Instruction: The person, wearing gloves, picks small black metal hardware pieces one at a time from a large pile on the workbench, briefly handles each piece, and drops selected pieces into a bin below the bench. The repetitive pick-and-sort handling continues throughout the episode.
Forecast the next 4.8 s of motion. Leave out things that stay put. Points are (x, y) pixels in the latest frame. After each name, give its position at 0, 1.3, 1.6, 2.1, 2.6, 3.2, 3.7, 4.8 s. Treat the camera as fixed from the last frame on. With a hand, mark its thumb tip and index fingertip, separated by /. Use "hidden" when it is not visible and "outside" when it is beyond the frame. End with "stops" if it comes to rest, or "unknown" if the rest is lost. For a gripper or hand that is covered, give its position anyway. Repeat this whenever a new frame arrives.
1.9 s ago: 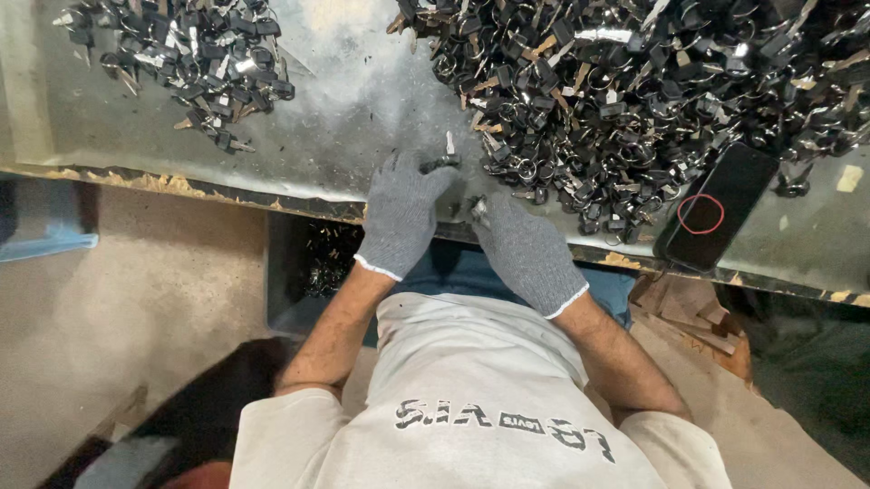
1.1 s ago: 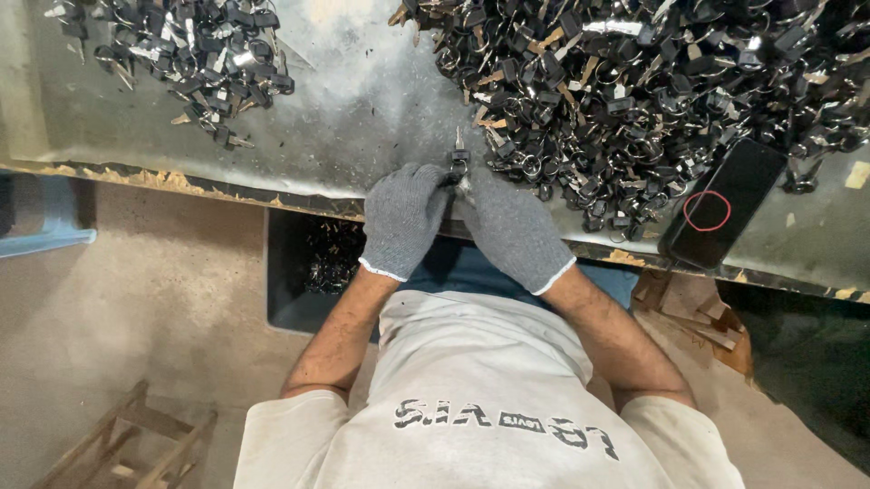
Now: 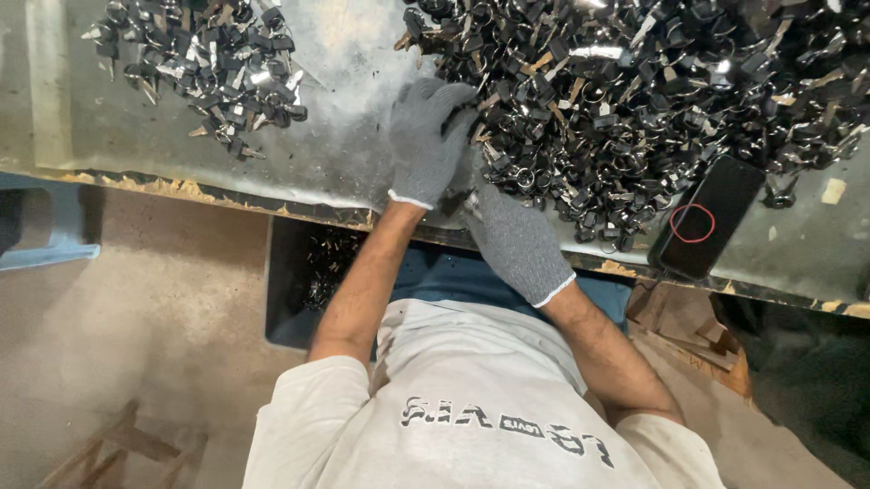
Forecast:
left hand: (475, 110)/(472, 91) (444, 212)/(452, 194) (448, 210)/(452, 196) (451, 210)/(440, 210) (433, 204)/(423, 191) (454, 199)/(449, 187) (446, 201)/(450, 187) (443, 211)/(453, 183)
right hand: (465, 221)/(479, 184) (470, 219)/(483, 196) (476, 221)/(488, 213) (483, 225)/(493, 212) (471, 229)/(481, 188) (472, 226)/(488, 196) (476, 209)/(485, 202) (471, 217)/(476, 206)

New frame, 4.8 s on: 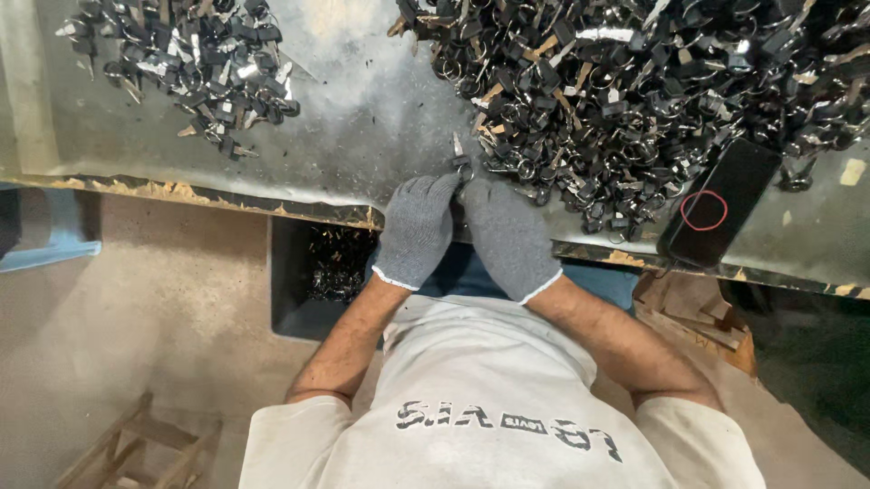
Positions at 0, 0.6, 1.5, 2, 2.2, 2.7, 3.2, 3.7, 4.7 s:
small metal cutter: (462, 194) (480, 199) (480, 195) (480, 193) (469, 186) (484, 214) (483, 209) (484, 187) (481, 186)
black-headed keys on ring: (462, 166) (473, 181) hidden hidden hidden hidden hidden hidden hidden
black-headed keys on ring: hidden hidden hidden (471, 178) (464, 179) (296, 55) stops
left hand: (445, 202)/(454, 173) (453, 199)/(442, 197) (488, 201)/(480, 161) (451, 198)/(454, 181) (453, 197)/(458, 184) (488, 190)/(488, 164) (451, 199)/(444, 178) (454, 201)/(449, 188) (450, 195)/(452, 181)
right hand: (473, 207)/(478, 196) (479, 216)/(492, 209) (496, 232)/(500, 202) (480, 214)/(493, 192) (479, 201)/(485, 195) (482, 234)/(497, 203) (481, 224)/(490, 196) (475, 205)/(494, 193) (476, 207)/(492, 181)

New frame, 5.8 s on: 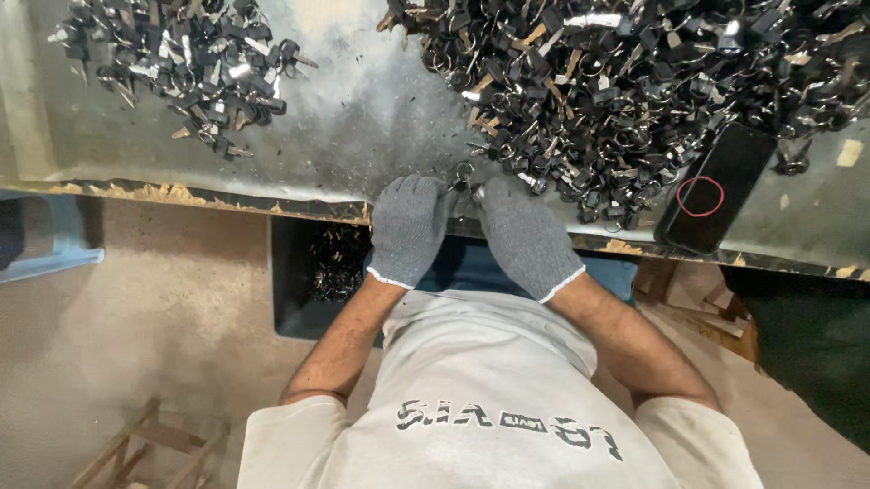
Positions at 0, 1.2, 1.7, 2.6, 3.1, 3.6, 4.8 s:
small metal cutter: (478, 193) (478, 203) (481, 215) (479, 185) (477, 191) (487, 201) (475, 186)
black-headed keys on ring: hidden hidden (469, 183) (461, 184) (384, 137) hidden hidden
left hand: (451, 195)/(442, 189) (438, 188)/(445, 171) (471, 202)/(460, 160) (453, 197)/(450, 174) (401, 155)/(383, 120) (454, 188)/(443, 163) (452, 194)/(453, 174)
right hand: (482, 211)/(495, 192) (475, 218)/(491, 194) (486, 237)/(492, 180) (476, 204)/(489, 175) (479, 206)/(490, 174) (482, 219)/(496, 186) (467, 206)/(482, 150)

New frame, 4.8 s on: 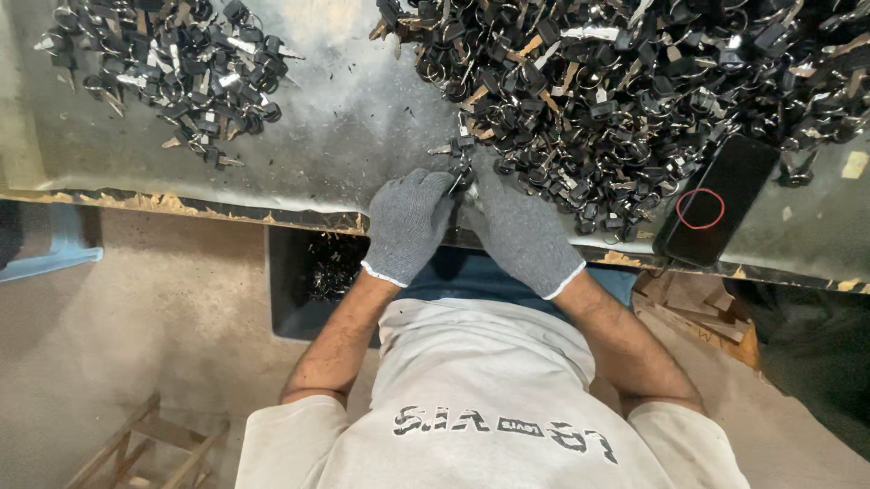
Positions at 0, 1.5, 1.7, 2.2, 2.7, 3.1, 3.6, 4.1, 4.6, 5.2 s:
small metal cutter: (472, 193) hidden hidden hidden (467, 203) (488, 187) (451, 210) (462, 194) (464, 195) (468, 188)
black-headed keys on ring: (459, 177) (461, 175) (460, 178) (458, 186) (457, 194) (392, 192) hidden hidden hidden hidden
black-headed keys on ring: hidden hidden hidden hidden hidden hidden (440, 148) (443, 176) (453, 181) (451, 177)
left hand: (448, 201)/(449, 181) (443, 196)/(449, 177) (444, 194)/(453, 173) (445, 194)/(457, 173) (451, 204)/(442, 199) (406, 192)/(390, 176) (444, 166)/(428, 135) (444, 194)/(431, 176) (445, 195)/(438, 184) (442, 203)/(440, 187)
right hand: (463, 214)/(479, 157) (484, 200)/(486, 192) (472, 197)/(473, 177) (462, 205)/(472, 183) (477, 218)/(484, 195) (484, 201)/(496, 180) (456, 227)/(461, 172) (458, 211)/(474, 171) (462, 215)/(481, 197) (456, 214)/(471, 179)

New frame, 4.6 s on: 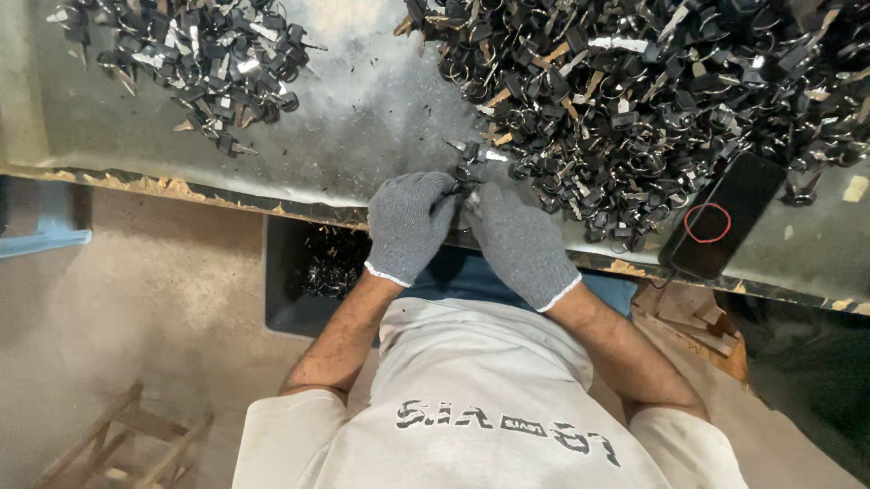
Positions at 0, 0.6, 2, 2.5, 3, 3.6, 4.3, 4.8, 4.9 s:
small metal cutter: (473, 197) (478, 190) (457, 217) (474, 187) (477, 190) hidden hidden hidden hidden
black-headed keys on ring: (473, 153) (473, 153) (479, 170) (474, 175) (476, 175) (476, 168) (479, 168) stops
left hand: (454, 195)/(448, 184) (451, 203)/(451, 187) (461, 164)/(469, 140) (451, 192)/(452, 177) (456, 190)/(453, 175) (452, 200)/(458, 180) (451, 204)/(462, 171) (447, 210)/(457, 182) (448, 210)/(459, 182)
right hand: (470, 216)/(490, 200) (465, 215)/(481, 181) (456, 229)/(469, 217) (468, 208)/(482, 196) (498, 203)/(493, 179) (481, 195)/(485, 179) (479, 208)/(482, 196) (480, 216)/(490, 206) (478, 212)/(487, 208)

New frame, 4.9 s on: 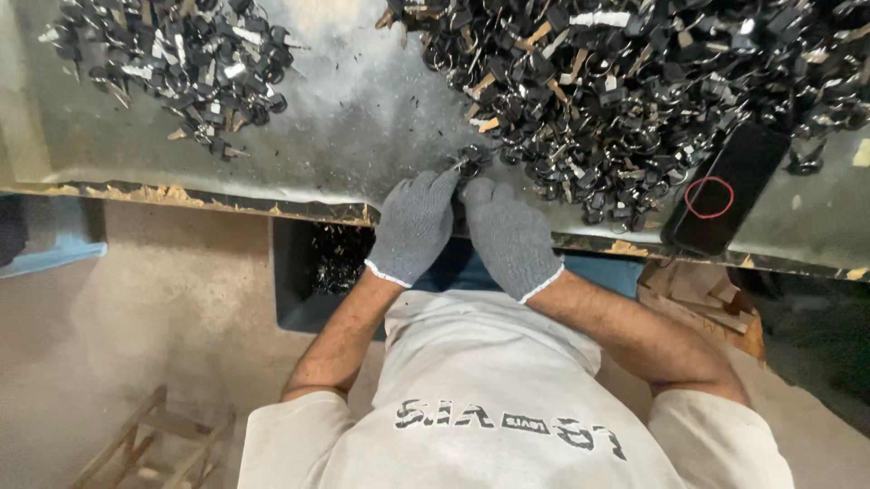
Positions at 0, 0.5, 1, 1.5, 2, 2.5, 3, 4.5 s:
small metal cutter: hidden (475, 187) (470, 198) (477, 213) (453, 220) (464, 203) (474, 186) hidden
left hand: (445, 201)/(455, 173) (450, 192)/(441, 185) (461, 214)/(454, 211) (468, 197)/(459, 178) (462, 168)/(469, 130) (448, 193)/(452, 178) (474, 143)/(476, 110) (458, 190)/(465, 174)
right hand: (476, 201)/(485, 197) (485, 198)/(496, 178) (473, 210)/(486, 201) (477, 233)/(486, 206) (454, 237)/(463, 212) (485, 194)/(493, 187) (475, 206)/(490, 163) (487, 193)/(486, 170)

